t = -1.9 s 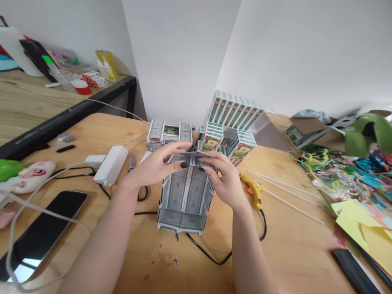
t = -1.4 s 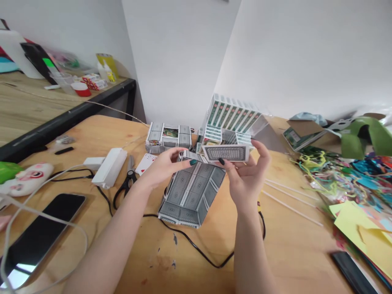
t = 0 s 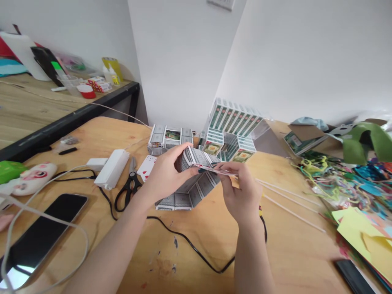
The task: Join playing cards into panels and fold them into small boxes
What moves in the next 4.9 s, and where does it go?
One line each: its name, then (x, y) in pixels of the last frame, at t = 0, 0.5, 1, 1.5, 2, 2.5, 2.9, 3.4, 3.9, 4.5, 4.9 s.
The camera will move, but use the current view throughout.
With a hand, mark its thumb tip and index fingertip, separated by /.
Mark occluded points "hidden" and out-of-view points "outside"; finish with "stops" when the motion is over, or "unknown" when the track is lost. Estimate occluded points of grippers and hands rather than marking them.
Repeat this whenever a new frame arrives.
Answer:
open grey box made of playing cards: (187, 181) (188, 207) (187, 220) (189, 221) (189, 222) (189, 222) (189, 221) (188, 223) (189, 221) (192, 219) (194, 218)
grey-backed playing card: (217, 171) (220, 157) (202, 163) (196, 169) (196, 171) (197, 172) (197, 171) (198, 170) (197, 172) (196, 167) (193, 174)
left hand: (199, 167)/(193, 146) (204, 168)/(201, 156) (196, 174)/(196, 178) (190, 181)/(189, 181) (190, 183)/(188, 182) (190, 182)/(187, 183) (191, 182)/(188, 183) (191, 182)/(189, 183) (192, 180)/(187, 182) (192, 178)/(192, 180) (191, 179)/(188, 184)
right hand: (223, 173)/(220, 171) (223, 166)/(234, 154) (206, 168)/(208, 158) (200, 173)/(203, 174) (200, 175)/(204, 176) (200, 177)/(202, 176) (201, 174)/(205, 176) (201, 174)/(204, 175) (203, 182)/(199, 184) (197, 186)/(194, 178) (198, 181)/(195, 184)

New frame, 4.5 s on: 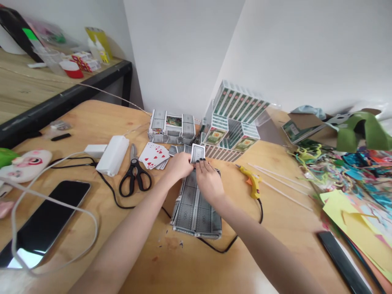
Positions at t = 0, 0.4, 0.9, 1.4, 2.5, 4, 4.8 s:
grey-backed playing card: (198, 154) (196, 160) (196, 163) (197, 166) hidden hidden hidden
left hand: (194, 165)/(194, 167) (193, 165)/(190, 170) (192, 164)/(195, 164) (192, 164)/(196, 164) (192, 163)/(195, 167) (190, 158)/(193, 158) (157, 160)/(154, 147)
right hand: (200, 172)/(197, 164) (200, 168)/(197, 170) (203, 169)/(197, 169) (204, 170)/(198, 168) (204, 169)/(198, 167) (220, 160)/(217, 161) (222, 161)/(219, 162)

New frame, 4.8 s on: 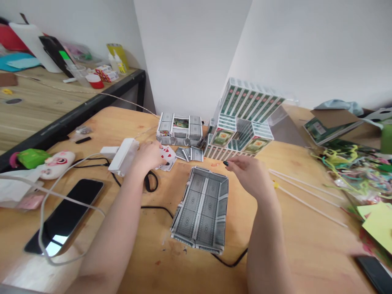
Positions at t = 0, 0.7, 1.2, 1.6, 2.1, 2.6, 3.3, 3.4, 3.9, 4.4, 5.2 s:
grey-backed red hearts playing card: (164, 154) (164, 151) (179, 148) (220, 160) (227, 158) (226, 163) (227, 167) (226, 166) (225, 166) (224, 165) (225, 162)
left hand: (164, 162)/(161, 149) (164, 157)/(164, 144) (182, 159)/(185, 143) (215, 169)/(223, 160) (212, 162)/(214, 163) (212, 165)/(215, 168) (212, 168)/(216, 169) (212, 168)/(215, 169) (211, 166)/(215, 168) (208, 166)/(212, 163) (221, 171)/(223, 168)
right hand: (229, 163)/(226, 165) (224, 164)/(223, 165) (220, 164)/(217, 156) (218, 163)/(226, 155) (226, 163)/(231, 155) (227, 170)/(226, 170) (226, 172)/(225, 171) (227, 172)/(225, 173) (228, 172)/(226, 177) (226, 171)/(225, 175) (226, 171)/(221, 171)

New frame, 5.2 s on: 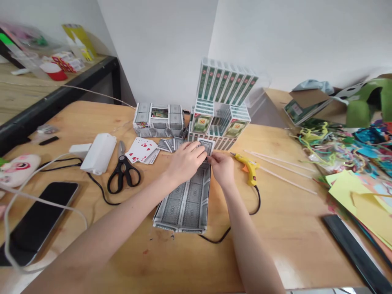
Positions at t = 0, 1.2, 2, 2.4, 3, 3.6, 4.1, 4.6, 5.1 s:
grey-backed red hearts playing card: (205, 149) (203, 154) (204, 150) (203, 150) (204, 151) (202, 156) (202, 155) stops

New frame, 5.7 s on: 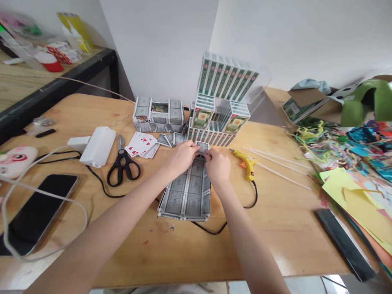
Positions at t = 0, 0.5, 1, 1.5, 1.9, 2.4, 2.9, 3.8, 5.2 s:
grey-backed red hearts playing card: (202, 148) (202, 148) (201, 150) (200, 149) (201, 147) (200, 150) (199, 153) (198, 154) (199, 156)

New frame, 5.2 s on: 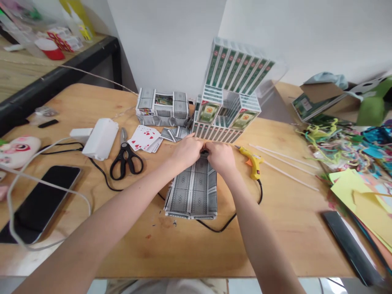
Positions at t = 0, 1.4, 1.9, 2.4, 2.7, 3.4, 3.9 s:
grey-backed red hearts playing card: (204, 152) (194, 147) (194, 150) stops
left hand: (197, 148)/(203, 151) (184, 145)/(187, 145) (188, 147)/(192, 150) stops
right hand: (211, 152)/(206, 152) (204, 149)/(196, 148) (202, 149)/(197, 151) (204, 150)/(198, 153) (205, 151)/(200, 151) (209, 152)/(204, 150) (210, 152)/(204, 153)

